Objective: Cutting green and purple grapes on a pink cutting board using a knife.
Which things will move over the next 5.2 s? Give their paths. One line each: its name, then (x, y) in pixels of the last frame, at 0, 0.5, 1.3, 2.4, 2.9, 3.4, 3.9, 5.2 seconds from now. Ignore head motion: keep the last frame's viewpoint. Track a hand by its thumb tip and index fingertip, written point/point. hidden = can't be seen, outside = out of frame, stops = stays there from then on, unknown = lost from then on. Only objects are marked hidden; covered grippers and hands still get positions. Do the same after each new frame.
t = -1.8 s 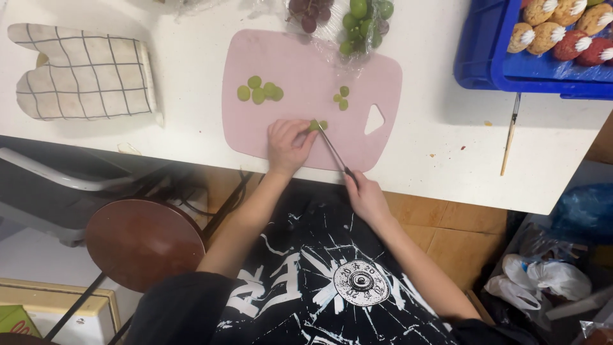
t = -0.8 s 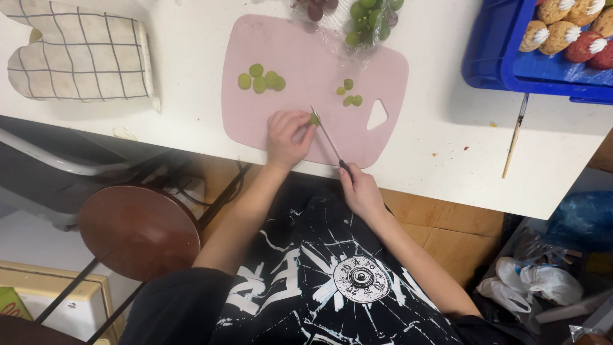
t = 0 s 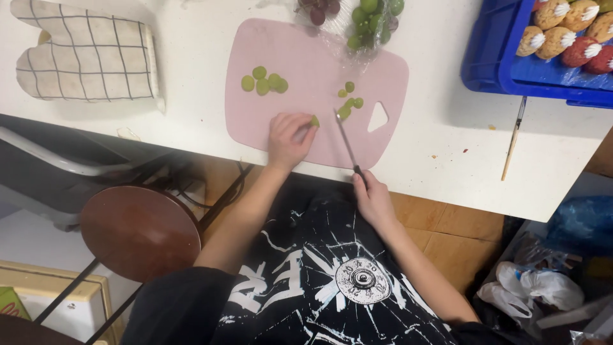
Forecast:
black-handled knife: (351, 156) (333, 154) (329, 153) (356, 160) (362, 164) (361, 160) (367, 154) (388, 146)
green grape: (314, 122) (314, 122) (313, 123) (300, 113) (300, 113) (300, 113) (300, 113) hidden
green grape slice: (344, 113) (344, 113) (344, 113) (344, 113) (342, 110) (290, 95) (256, 89) hidden
left hand: (313, 128)/(309, 121) (313, 128)/(309, 124) (310, 128)/(308, 125) (322, 146)/(330, 138) (343, 113)/(339, 95) (293, 101)/(288, 86) (293, 126)/(286, 108) (366, 10)/(354, 2)
right hand: (356, 175)/(356, 176) (339, 173)/(341, 175) (334, 169)/(339, 172) (365, 178)/(368, 169) (370, 184)/(374, 175) (368, 182)/(373, 173) (371, 177)/(375, 169) (385, 171)/(388, 164)

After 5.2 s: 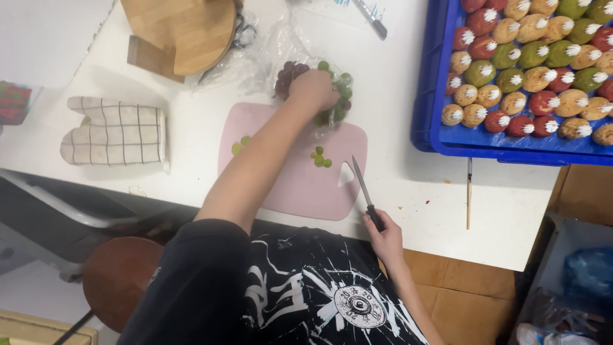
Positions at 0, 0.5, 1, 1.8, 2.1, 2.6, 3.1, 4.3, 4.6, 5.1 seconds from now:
black-handled knife: (367, 196) (368, 195) (332, 198) (321, 204) (315, 197) (337, 202) (321, 203) (328, 210) (323, 205) (314, 201)
left hand: (332, 96)/(324, 91) (337, 83)/(329, 81) (299, 180)/(296, 170) (300, 183)/(294, 176) (299, 182)/(295, 176) (298, 180)/(294, 172) (296, 180)/(293, 175) stops
right hand: (366, 219)/(369, 213) (367, 218)/(369, 212) (341, 217)/(337, 221) (330, 216)/(329, 219) (323, 209)/(324, 210) (343, 220)/(343, 223) (330, 216)/(329, 219) (337, 223)/(338, 226) (333, 220)/(332, 225) (324, 215)/(324, 221)

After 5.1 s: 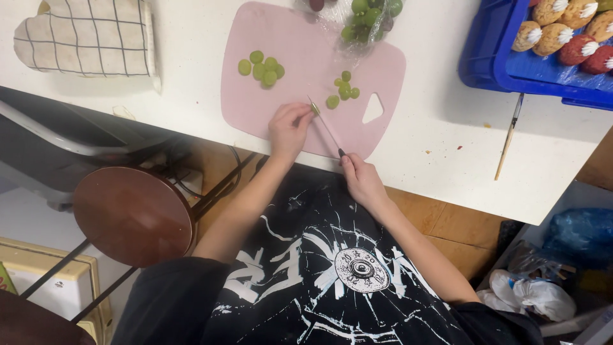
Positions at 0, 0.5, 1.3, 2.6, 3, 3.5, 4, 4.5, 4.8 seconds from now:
black-handled knife: (334, 141) (328, 134) (349, 158) (381, 155) (379, 153) (383, 151) (385, 151) (387, 150) (395, 157)
green grape: (314, 109) (312, 109) (306, 107) hidden (300, 111) (329, 124) hidden hidden hidden
left hand: (311, 114)/(309, 108) (310, 113)/(309, 108) (304, 109)/(304, 100) (322, 108)/(323, 95) (263, 86)/(250, 68) (322, 130)/(326, 120) outside (345, 23)/(355, 6) (354, 37)/(367, 13)
right hand: (345, 158)/(342, 164) (338, 151)/(338, 156) (359, 175)/(360, 175) (385, 177)/(388, 173) (384, 172)/(387, 169) (387, 172)/(390, 169) (388, 172)/(391, 169) (388, 172)/(390, 171) (394, 179)/(395, 177)

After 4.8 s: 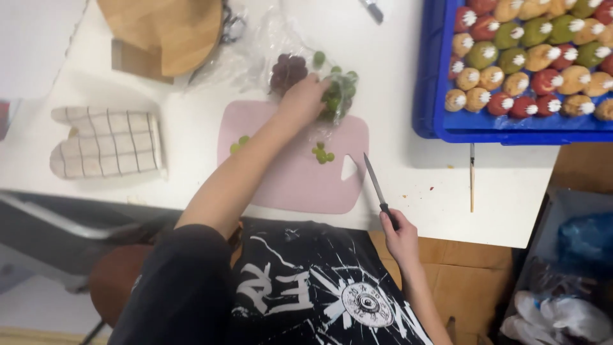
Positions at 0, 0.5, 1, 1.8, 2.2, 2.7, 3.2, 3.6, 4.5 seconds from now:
black-handled knife: (379, 195) (385, 199) (379, 195) (353, 204) (341, 207) (343, 204) (337, 206) (331, 198) (337, 209)
left hand: (321, 107)/(327, 89) (328, 103)/(327, 94) (343, 104)/(342, 103) (329, 189)/(329, 173) (326, 187)/(325, 178) (322, 183)/(320, 174) (325, 184)/(323, 178) (325, 184)/(322, 178) (321, 186)/(318, 180)
right hand: (382, 214)/(384, 212) (385, 221)/(386, 219) (378, 216)/(379, 214) (357, 223)/(351, 226) (346, 224)/(338, 229) (350, 223)/(340, 228) (344, 222)/(336, 229) (338, 215)/(335, 222) (344, 226)/(338, 232)

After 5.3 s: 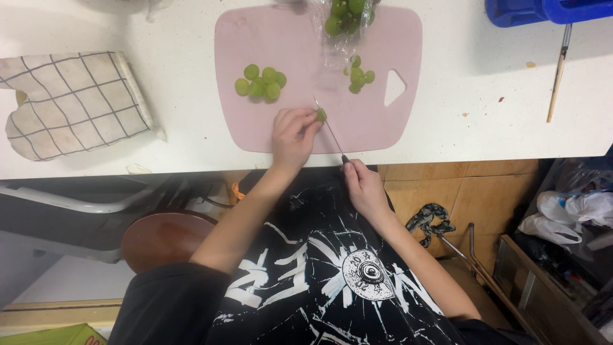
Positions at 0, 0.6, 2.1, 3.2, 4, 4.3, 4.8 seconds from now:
black-handled knife: (339, 147) (353, 161) (340, 144) (336, 143) (339, 145) (354, 157) (366, 152)
green grape slice: hidden (329, 112) (338, 97) stops
green grape slice: hidden hidden hidden hidden (321, 109) (333, 120) (353, 115)
left hand: (319, 122)/(314, 117) (320, 122)/(314, 116) (317, 124)/(313, 111) (312, 117)/(309, 115) (312, 114)/(309, 111) (311, 115)/(309, 106) (337, 84)/(337, 73)
right hand: (347, 164)/(343, 169) (362, 177)/(359, 183) (350, 164)/(345, 173) (343, 161)/(342, 163) (350, 163)/(350, 165) (364, 173)/(363, 177) (376, 174)/(370, 177)

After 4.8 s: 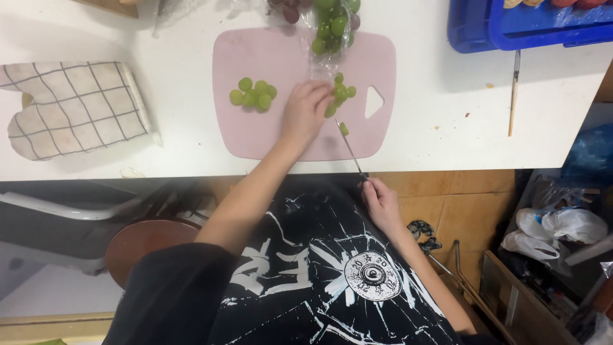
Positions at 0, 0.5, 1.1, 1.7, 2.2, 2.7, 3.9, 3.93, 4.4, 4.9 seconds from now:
black-handled knife: (356, 163) (352, 162) (315, 151) (357, 151) (371, 150) (357, 142) (369, 146) (370, 144) (375, 145) (342, 146)
green grape: hidden hidden hidden hidden outside outside outside outside outside (306, 126)
green grape slice: (330, 110) (320, 113) (270, 106) hidden hidden hidden hidden hidden hidden hidden
green grape slice: (344, 128) (332, 130) (278, 134) hidden hidden hidden hidden hidden hidden hidden
left hand: (330, 99)/(330, 89) (318, 119)/(315, 112) (281, 143)/(280, 126) (304, 101)/(306, 92) (326, 130)/(329, 122) (349, 322)/(345, 303) (309, 16)/(307, 3) outside outside (307, 131)/(302, 118)
right hand: (366, 183)/(360, 187) (362, 182)/(362, 178) (328, 167)/(333, 160) (365, 172)/(370, 168) (377, 171)/(380, 169) (365, 164)/(370, 161) (375, 165)/(377, 163) (375, 165)/(377, 164) (378, 166)/(379, 164) (351, 165)/(347, 169)

